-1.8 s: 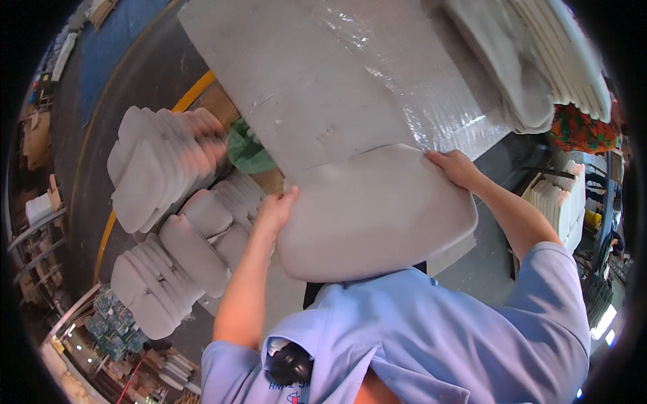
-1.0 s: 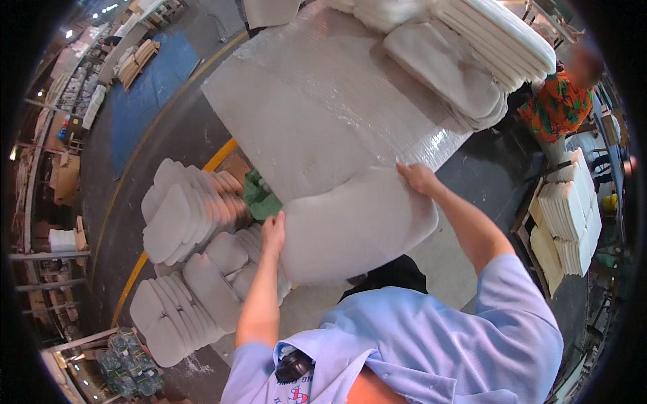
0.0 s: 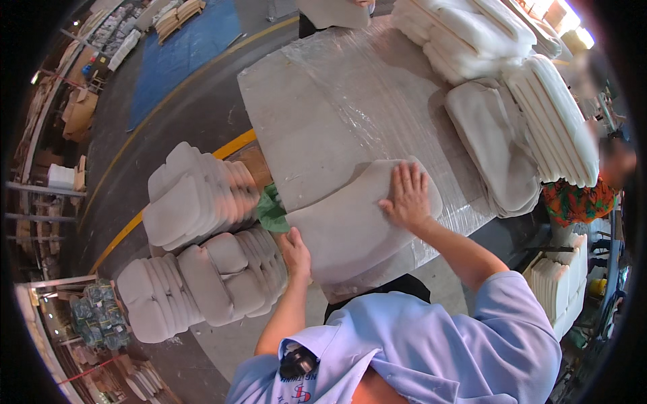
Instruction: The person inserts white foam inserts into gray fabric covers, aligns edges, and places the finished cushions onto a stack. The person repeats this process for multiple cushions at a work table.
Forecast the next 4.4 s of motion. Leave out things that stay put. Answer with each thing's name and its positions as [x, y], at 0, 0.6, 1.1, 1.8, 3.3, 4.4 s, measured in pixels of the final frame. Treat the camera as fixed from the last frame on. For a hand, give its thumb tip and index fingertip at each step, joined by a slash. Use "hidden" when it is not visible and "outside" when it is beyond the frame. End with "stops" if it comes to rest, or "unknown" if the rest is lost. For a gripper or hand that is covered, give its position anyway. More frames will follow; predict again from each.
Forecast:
gray fabric-covered cushion: [362, 220] [359, 220] [374, 239] [377, 248] [325, 222] [339, 216]
left hand: [293, 226]/[291, 230] [305, 231]/[296, 224] [314, 281]/[288, 248] [300, 284]/[297, 253] [275, 138]/[301, 130] [305, 121]/[316, 118]
right hand: [379, 199]/[397, 166] [387, 171]/[394, 158] [475, 203]/[452, 199] [477, 212]/[463, 205] [348, 170]/[343, 181] [323, 107]/[309, 107]

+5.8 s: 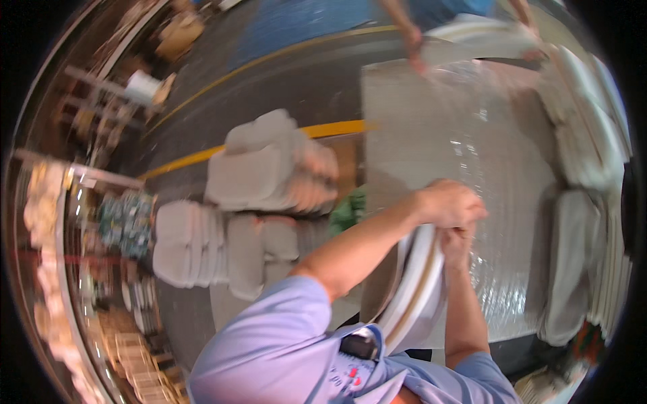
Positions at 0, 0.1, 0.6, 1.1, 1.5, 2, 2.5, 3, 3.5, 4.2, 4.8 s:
gray fabric-covered cushion: [412, 283] [407, 286] [410, 277] [419, 270] [428, 273] [410, 264] [397, 254] [376, 240] [400, 253] [413, 299] [404, 318]
left hand: [480, 215]/[476, 212] [477, 213]/[473, 213] [432, 178]/[451, 192] [444, 175]/[457, 178] [457, 182]/[460, 172] [434, 170]/[437, 168] [364, 300]/[382, 256] [357, 248]/[357, 240] [361, 260]/[385, 267] [383, 285]/[389, 303] [360, 303]/[372, 302]
right hand: [442, 216]/[441, 216] [434, 219]/[431, 221] [435, 216]/[432, 213] [486, 141]/[459, 135] [486, 151]/[459, 136] [462, 161]/[462, 149] [432, 284]/[413, 265] [425, 291]/[423, 281] [411, 337]/[415, 309] [542, 312]/[517, 300] [504, 318]/[490, 314]

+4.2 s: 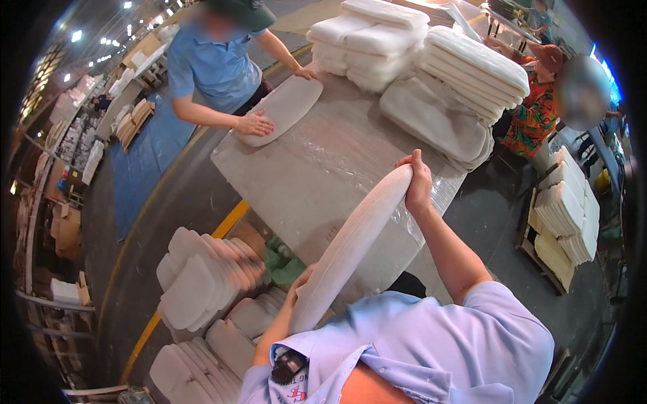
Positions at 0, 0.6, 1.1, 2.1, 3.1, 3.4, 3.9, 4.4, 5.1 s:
gray fabric-covered cushion: [352, 247] [347, 276] [336, 297] [239, 349] [240, 348] [254, 347] [267, 331] stops
left hand: [321, 257]/[342, 266] [325, 285]/[336, 281] [305, 313]/[311, 299] outside/[324, 402] [256, 371]/[262, 365] [270, 381]/[276, 382] [332, 340]/[332, 336] [408, 308]/[401, 298] [392, 217]/[387, 211]
right hand: [418, 148]/[399, 167] [419, 189]/[410, 199] [391, 242]/[370, 222] [273, 329]/[272, 312] [299, 343]/[305, 332] [310, 353]/[309, 337] [432, 311]/[440, 299] [474, 304]/[479, 299] [523, 106]/[523, 108]

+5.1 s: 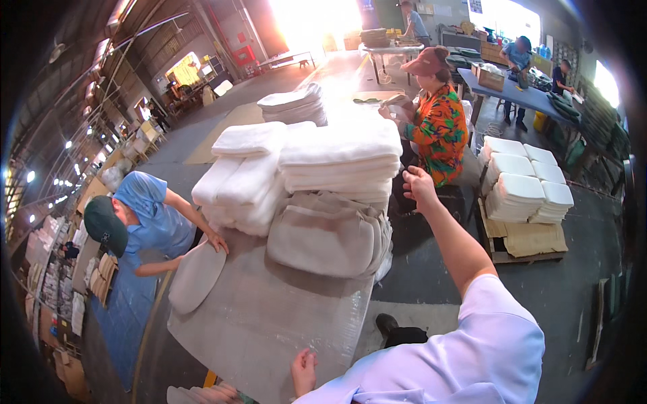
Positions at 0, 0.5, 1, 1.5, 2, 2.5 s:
white foam insert: [341, 144] [341, 144] [331, 141] [287, 244] [295, 363] [295, 365]
left hand: [311, 354]/[308, 348] [316, 344]/[312, 341] [314, 342]/[310, 338] [269, 381]/[269, 375] outside [313, 397]/[293, 388]
right hand: [402, 171]/[406, 167] [398, 131]/[395, 140] [368, 125]/[371, 130] [354, 221]/[346, 213] [324, 326]/[321, 317] [324, 372]/[309, 371]

